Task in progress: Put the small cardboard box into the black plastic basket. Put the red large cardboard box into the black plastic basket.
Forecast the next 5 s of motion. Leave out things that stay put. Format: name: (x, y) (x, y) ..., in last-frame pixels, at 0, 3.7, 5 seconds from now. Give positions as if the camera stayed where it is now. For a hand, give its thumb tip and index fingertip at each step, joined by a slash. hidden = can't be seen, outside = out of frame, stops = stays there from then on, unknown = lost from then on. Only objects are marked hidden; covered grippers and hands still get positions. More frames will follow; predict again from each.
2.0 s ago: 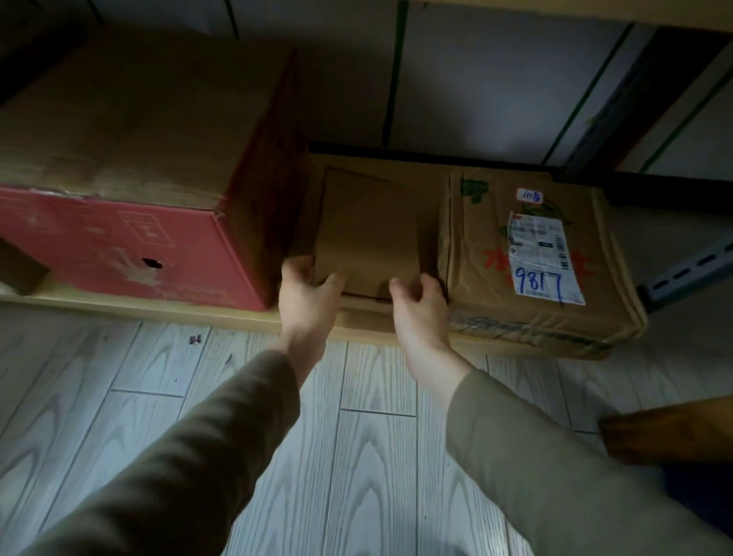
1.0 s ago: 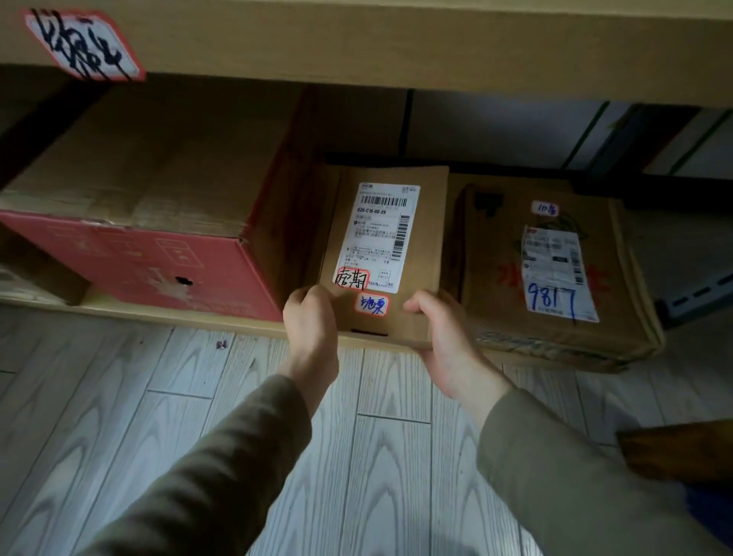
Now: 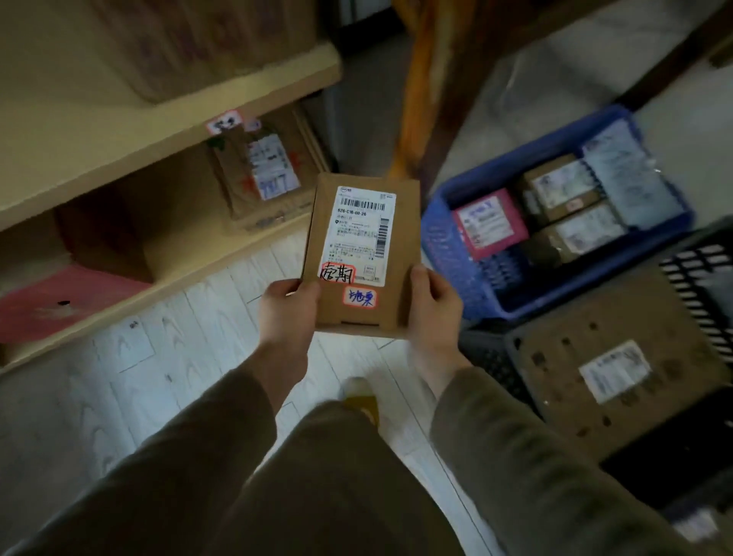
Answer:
small flat cardboard box: (361, 254) outside hidden
left hand: (311, 286)/(320, 277) outside unknown
right hand: (415, 264)/(400, 268) outside unknown

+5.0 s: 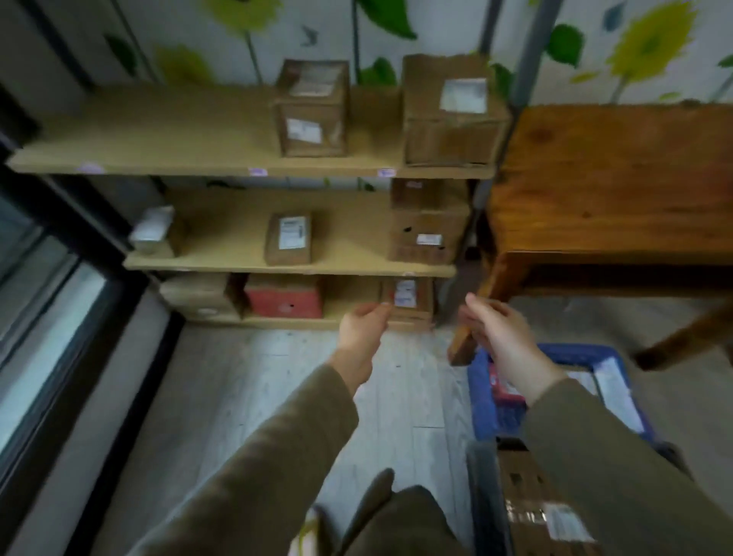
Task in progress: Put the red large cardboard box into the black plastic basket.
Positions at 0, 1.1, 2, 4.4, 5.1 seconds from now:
large red cardboard box: (284, 296) (284, 296) (267, 298) (294, 307) (303, 321)
left hand: (386, 310)/(387, 309) (234, 286)/(234, 288) (245, 300)/(235, 292) (246, 318)/(239, 311) (283, 292)/(283, 296)
right hand: (465, 294)/(462, 302) (293, 288)/(302, 284) (306, 305)/(311, 299) (320, 328)/(312, 328) (340, 308)/(330, 313)

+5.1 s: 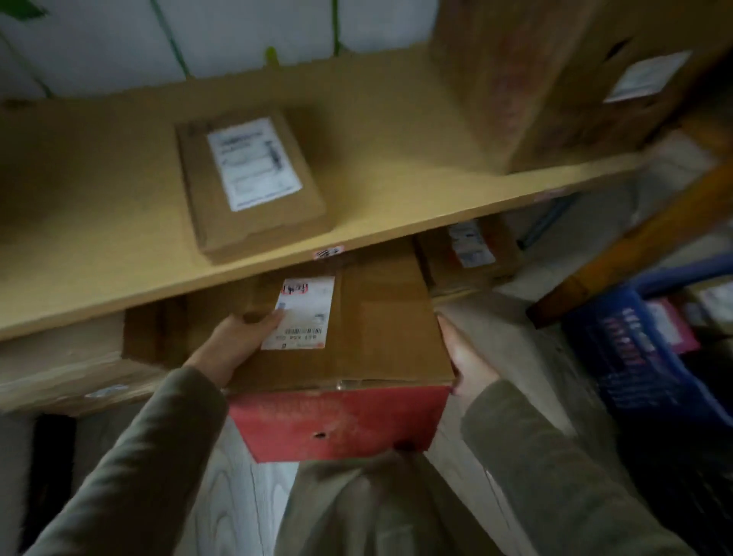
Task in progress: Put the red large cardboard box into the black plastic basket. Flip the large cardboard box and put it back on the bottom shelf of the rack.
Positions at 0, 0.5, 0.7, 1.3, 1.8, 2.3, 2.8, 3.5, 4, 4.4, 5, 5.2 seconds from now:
large red cardboard box: (334, 350) outside outside outside outside outside outside hidden hidden hidden hidden hidden
large brown cardboard box: (80, 367) (80, 367) (80, 367) (80, 367) (80, 367) (80, 367) (80, 367) (80, 367) (80, 367) (80, 367) (57, 372) (48, 390)
left hand: (287, 311)/(285, 317) outside/(730, 445) outside outside outside outside unknown
right hand: (422, 307)/(402, 323) outside outside outside outside outside unknown

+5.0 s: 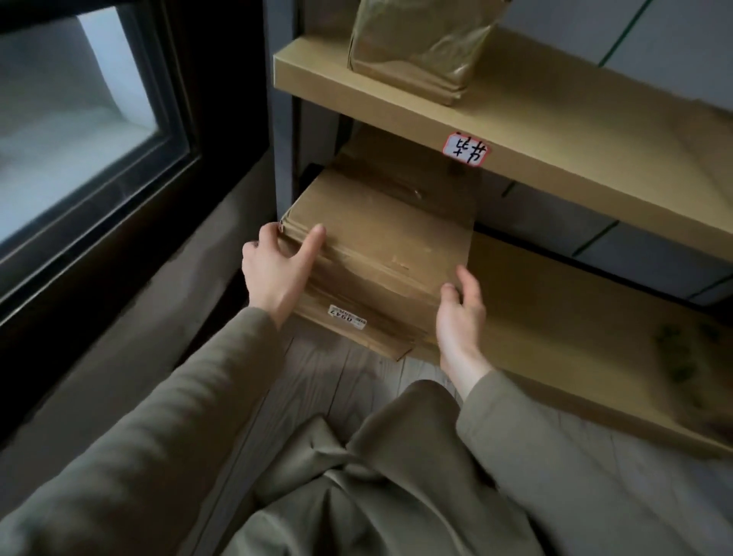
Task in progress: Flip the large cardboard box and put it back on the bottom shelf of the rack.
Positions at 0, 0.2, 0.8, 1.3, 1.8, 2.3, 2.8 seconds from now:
large brown cardboard box: (378, 246) (387, 255) (387, 266) (395, 276) (398, 281) (430, 294) (409, 266)
left hand: (324, 222)/(287, 229) (361, 247)/(308, 234) (388, 259)/(372, 247) (352, 254)/(324, 237) (409, 319)/(399, 288) (365, 323)/(329, 319) (348, 263)/(317, 240)
right hand: (451, 283)/(457, 261) (464, 320)/(476, 302) (462, 245)/(457, 257) (472, 317)/(457, 322) (522, 318)/(515, 318) (521, 360)/(519, 350) (484, 291)/(468, 291)

